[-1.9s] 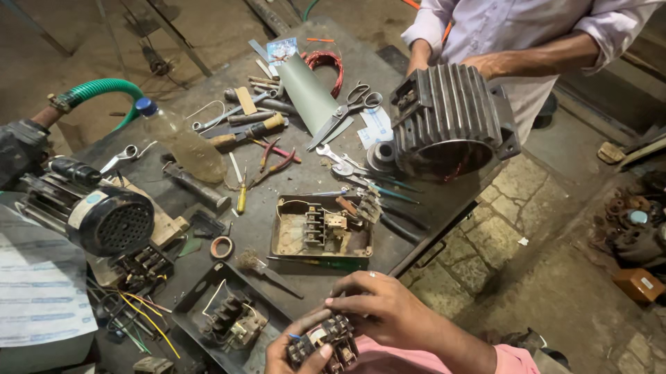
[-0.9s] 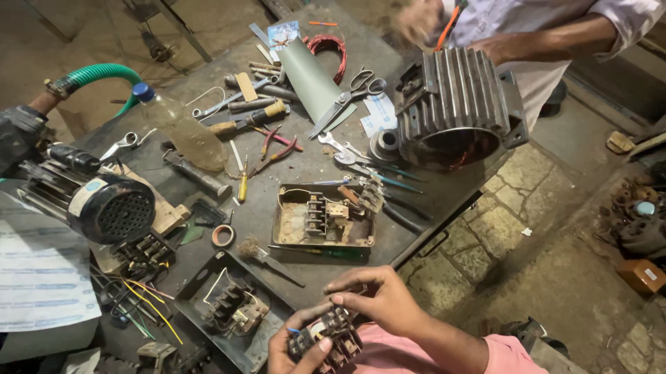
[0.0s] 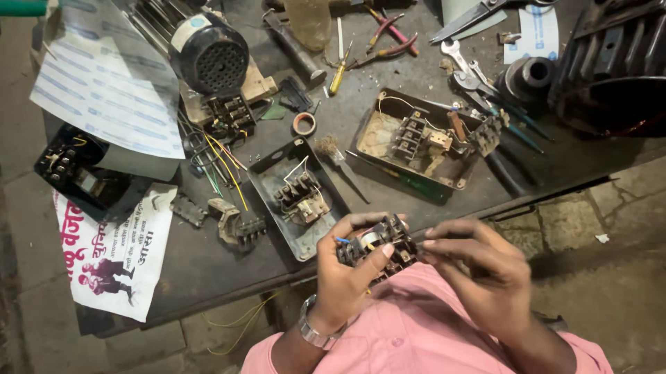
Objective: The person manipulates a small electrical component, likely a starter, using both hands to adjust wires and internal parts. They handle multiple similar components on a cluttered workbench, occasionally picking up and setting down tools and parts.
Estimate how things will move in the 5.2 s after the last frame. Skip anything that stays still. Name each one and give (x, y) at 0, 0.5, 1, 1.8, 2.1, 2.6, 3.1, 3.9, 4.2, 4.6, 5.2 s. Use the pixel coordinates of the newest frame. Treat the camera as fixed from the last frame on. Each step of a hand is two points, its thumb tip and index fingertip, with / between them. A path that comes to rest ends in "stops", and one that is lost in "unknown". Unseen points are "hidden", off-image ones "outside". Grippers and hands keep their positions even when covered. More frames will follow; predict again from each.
black starter contactor block with blue and yellow wires: (379, 249) (384, 252) (386, 255) (381, 249) (393, 242) (378, 230) (353, 249) stops
left hand: (390, 245)/(387, 218) (397, 257)/(392, 223) (397, 259)/(393, 224) (387, 255)/(379, 221) (388, 262)/(379, 235) (368, 260)/(357, 232) (355, 257)/(345, 226) (360, 248)/(350, 218) (364, 249)/(355, 222) stops
right hand: (431, 259)/(430, 243) (424, 253)/(421, 243) (419, 261)/(414, 248) (418, 255)/(409, 245) (432, 248)/(413, 233) (425, 221)/(411, 208) (401, 248)/(381, 235) (384, 255)/(373, 244) (394, 260)/(377, 248) (394, 257)/(381, 245) (397, 260)/(377, 249)

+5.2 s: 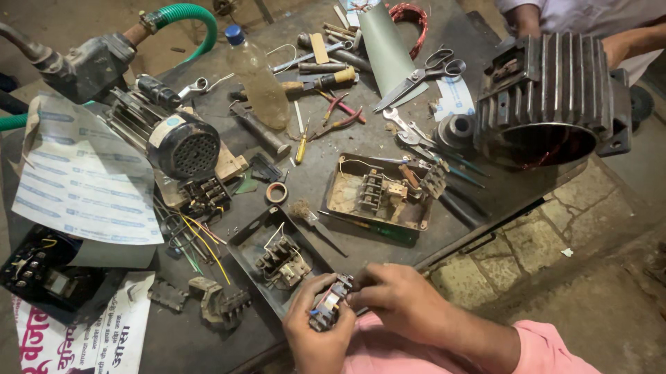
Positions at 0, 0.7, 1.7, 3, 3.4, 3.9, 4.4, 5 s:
left hand: (344, 302)/(333, 278) (344, 304)/(332, 279) (348, 311)/(316, 281) stops
right hand: (373, 307)/(353, 299) (371, 306)/(353, 297) (373, 312)/(362, 303) (357, 304)/(356, 290) (353, 309)/(353, 298) (351, 304)/(355, 294) (349, 310)/(353, 300) (351, 303)/(353, 293)

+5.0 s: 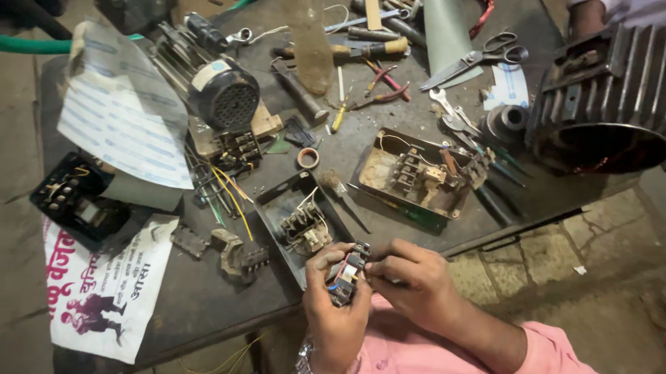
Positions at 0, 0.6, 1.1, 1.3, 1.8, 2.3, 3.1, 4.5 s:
black starter contactor block with blue and yellow wires: (348, 274) (351, 275) (354, 277) (354, 278) (353, 277) (357, 276) (365, 272) (372, 282)
left hand: (363, 273)/(343, 253) (364, 275)/(343, 259) (367, 278)/(342, 261) (366, 277)/(343, 258) (365, 277)/(337, 255) (369, 277)/(343, 255) (377, 273)/(351, 251) (384, 277)/(355, 259)
right hand: (370, 277)/(375, 268) (373, 275)/(376, 269) (375, 275)/(378, 267) (376, 280)/(378, 271) (374, 280)/(377, 269) (377, 276)/(379, 264) (382, 278)/(386, 264) (394, 279)/(394, 268)

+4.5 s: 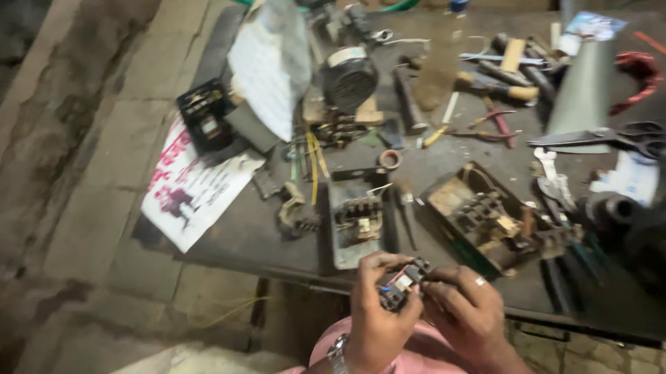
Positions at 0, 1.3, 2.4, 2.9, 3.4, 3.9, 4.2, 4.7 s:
black starter contactor block with blue and yellow wires: (403, 285) (414, 282) (420, 273) stops
left hand: (416, 286)/(398, 258) (426, 285)/(407, 255) (432, 278)/(416, 249) (432, 278)/(417, 251) stops
right hand: (423, 294)/(429, 283) (432, 289)/(439, 281) (438, 279)/(445, 271) stops

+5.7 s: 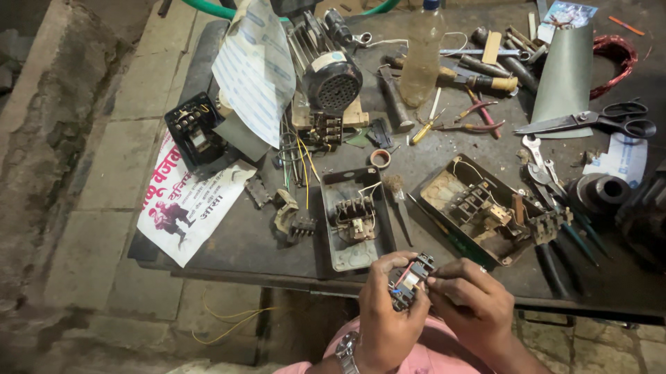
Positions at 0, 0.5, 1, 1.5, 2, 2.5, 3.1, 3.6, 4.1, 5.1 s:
black starter contactor block with blue and yellow wires: (411, 282) (410, 279) (405, 282) (405, 282) (403, 281) (407, 280) (408, 285) (411, 286) (418, 305) (410, 285)
right hand: (427, 291)/(433, 281) (429, 288)/(433, 278) (425, 285)/(430, 278) (419, 291)/(426, 283) (424, 286)/(428, 277) (423, 289)/(429, 281) (424, 289)/(431, 283) (430, 296)/(440, 287) (460, 293)/(470, 288) (441, 300)/(439, 287)

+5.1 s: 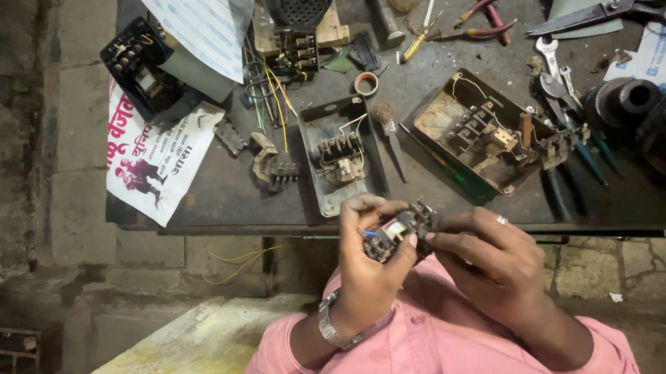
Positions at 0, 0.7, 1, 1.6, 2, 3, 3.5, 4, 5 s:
black starter contactor block with blue and yellow wires: (400, 233) (414, 243) (415, 276) (410, 246) (407, 245) (406, 244) (401, 244) (397, 235) (403, 240)
small thin dark abrasive strip: hidden (458, 217) (479, 266) hidden hidden hidden hidden hidden hidden
left hand: (411, 238)/(382, 202) (358, 213)/(403, 180) (339, 239)/(427, 197) (371, 221)/(428, 202) (394, 220)/(427, 219) (397, 217)/(422, 202) (396, 219)/(416, 201) (387, 212)/(406, 200) (389, 219)/(421, 208)
right hand: (436, 244)/(433, 233) (465, 230)/(477, 218) (486, 277)/(503, 266) (441, 268)/(420, 249) (445, 265)/(420, 247) (442, 259)/(417, 245) (432, 262)/(404, 244) (424, 265)/(403, 248) (427, 246)/(428, 235)

